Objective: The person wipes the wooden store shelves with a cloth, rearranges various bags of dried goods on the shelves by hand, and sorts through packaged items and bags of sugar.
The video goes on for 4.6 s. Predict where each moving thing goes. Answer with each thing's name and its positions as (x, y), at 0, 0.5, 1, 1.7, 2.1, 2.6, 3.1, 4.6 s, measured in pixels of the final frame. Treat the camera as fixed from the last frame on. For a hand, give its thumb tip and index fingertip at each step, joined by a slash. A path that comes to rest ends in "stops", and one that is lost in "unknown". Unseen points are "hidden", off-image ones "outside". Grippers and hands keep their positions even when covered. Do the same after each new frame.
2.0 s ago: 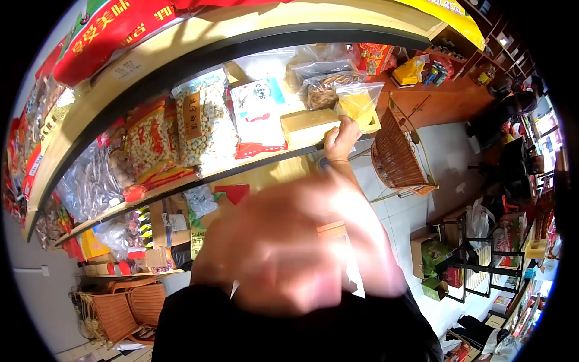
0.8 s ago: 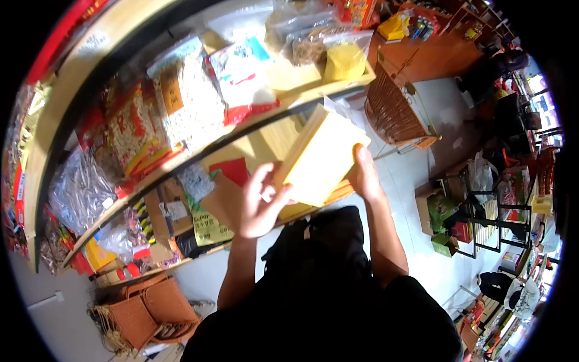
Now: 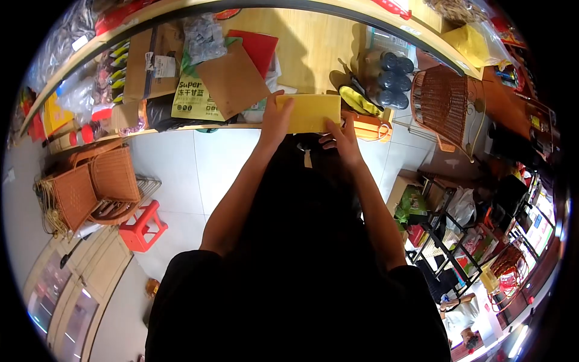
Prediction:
blue and white powder packet: outside outside outside outside outside outside outside (429, 36)
left hand: (290, 98)/(282, 89) (298, 103)/(285, 94) (291, 114)/(280, 100) (289, 117)/(287, 114) unknown
right hand: (327, 121)/(336, 113) (318, 120)/(325, 116) (316, 127)/(326, 119) (326, 133)/(331, 123) (371, 86)/(364, 80) (431, 8)/outside outside (438, 66)/(456, 59)

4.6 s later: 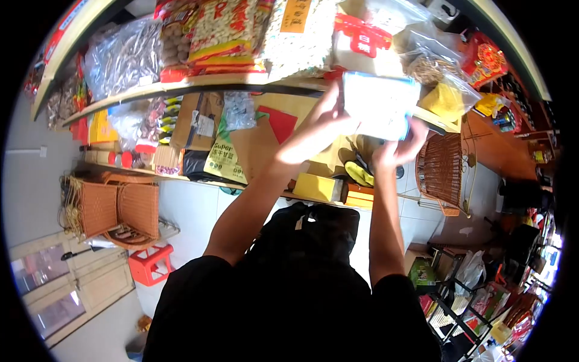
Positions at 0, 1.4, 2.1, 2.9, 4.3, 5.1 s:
blue and white powder packet: (380, 106) (280, 180) (282, 176) (287, 181) stops
red and white sugar bag: (364, 47) (364, 47) (364, 47) (362, 48) (340, 156) (315, 159)
left hand: (359, 123)/(358, 82) (275, 181)/(265, 175) (276, 179)/(268, 171) (381, 90)/(381, 56) (337, 159)/(336, 145) (297, 162)/(297, 157)
right hand: (394, 127)/(408, 117) (282, 204)/(281, 186) (290, 188)/(288, 180) (379, 75)/(391, 62) (356, 186)/(358, 166) (340, 158)/(343, 150)

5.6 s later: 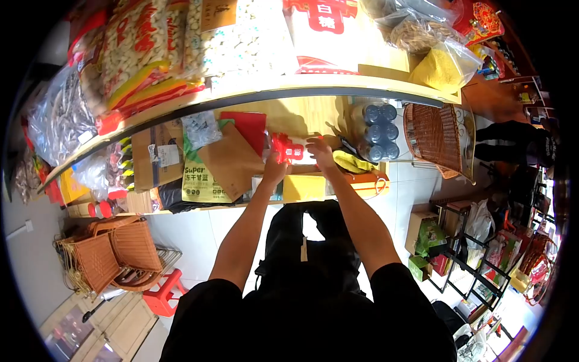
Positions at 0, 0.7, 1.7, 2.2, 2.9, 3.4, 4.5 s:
red and white sugar bag: (293, 150) (310, 156) stops
clear zip bag of white granules: outside outside outside (369, 11) (358, 9) (382, 7) outside
left hand: (286, 163)/(286, 155) (329, 141)/(334, 121) (356, 64)/(342, 33) (353, 40)/(335, 27) (353, 44)/(337, 47) (352, 27)/outside outside
right hand: (309, 148)/(307, 140) (384, 155)/(382, 147) (358, 46)/(368, 34) (377, 49)/(374, 48) (379, 47)/(388, 39) (383, 48)/(386, 49) (380, 47)/(384, 45)

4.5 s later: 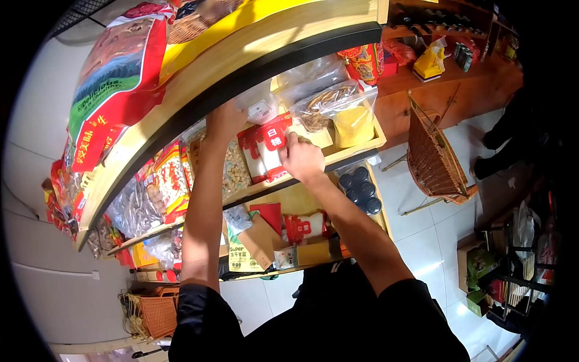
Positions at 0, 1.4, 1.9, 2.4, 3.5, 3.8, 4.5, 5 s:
red and white sugar bag: (270, 148) (279, 145) (266, 162) (299, 252) (307, 260) (310, 257) (300, 229) (302, 224)
clear zip bag of white granules: (257, 105) (242, 111) stops
small white wiping cloth: (291, 133) hidden (290, 146) hidden hidden hidden hidden (311, 222)
left hand: (242, 103)/(236, 81) (269, 156)/(253, 139) (269, 169)/(258, 151) (299, 253)/(297, 245) (285, 259)/(289, 250) (296, 268)/(294, 258) (291, 241)/(290, 237) (292, 240)/(291, 236)
right hand: (286, 147)/(295, 141) (285, 152)/(294, 141) (287, 153)/(291, 141) (317, 260)/(320, 244) (342, 265)/(333, 258) (335, 256)/(334, 246) (317, 226)/(317, 216) (314, 228)/(313, 221)

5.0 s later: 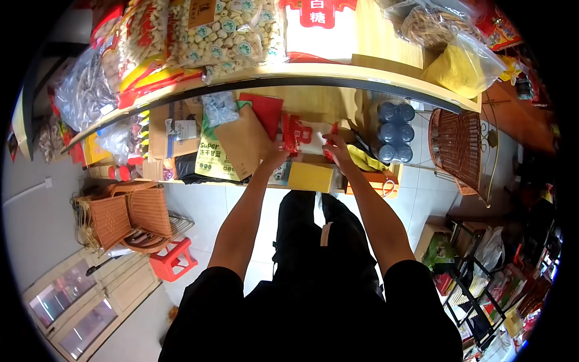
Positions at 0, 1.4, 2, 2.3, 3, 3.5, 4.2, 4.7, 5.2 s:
clear zip bag of white granules: outside outside outside outside outside outside (425, 154) (273, 219) (236, 200)
small white wiping cloth: (321, 138) (351, 28) (347, 23) (352, 25) (360, 25) hidden hidden hidden hidden
left hand: (288, 152)/(286, 145) (345, 51)/(341, 17) (329, 40)/(312, 9) outside outside outside (436, 197)/(464, 174) (252, 224)/(247, 193) (242, 212)/(247, 201)
right hand: (322, 147)/(323, 137) (350, 42)/(369, 15) (348, 43)/(362, 37) (357, 43)/(362, 41) (359, 34)/(379, 12) (357, 30)/(413, 8) (380, 161)/(439, 142) (283, 238)/(304, 214) (249, 224)/(265, 204)

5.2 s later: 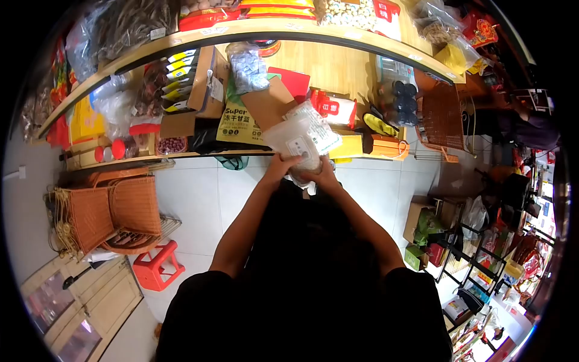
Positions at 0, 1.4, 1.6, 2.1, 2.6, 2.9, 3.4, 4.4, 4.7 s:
clear zip bag of white granules: (295, 145) (262, 123) stops
bag of lotus seeds with orange label: (318, 127) (314, 125) (316, 124) (317, 120) (307, 143) (300, 149) (297, 167) (301, 107) (308, 99)
left hand: (301, 158)/(300, 150) (299, 149)/(295, 139) (299, 133)/(296, 130) (292, 110)/(312, 118) (292, 127)/(301, 132) (293, 135)/(299, 142) (272, 143)/(285, 147) (297, 90)/(298, 84) (299, 130)/(308, 115)
right hand: (302, 174)/(312, 157) (321, 139)/(320, 145) (317, 144)/(318, 145) (311, 144)/(314, 134) (309, 182)/(301, 170) (322, 164)/(324, 153) (321, 161)/(314, 156) (284, 132)/(281, 133) (298, 155)/(295, 155)

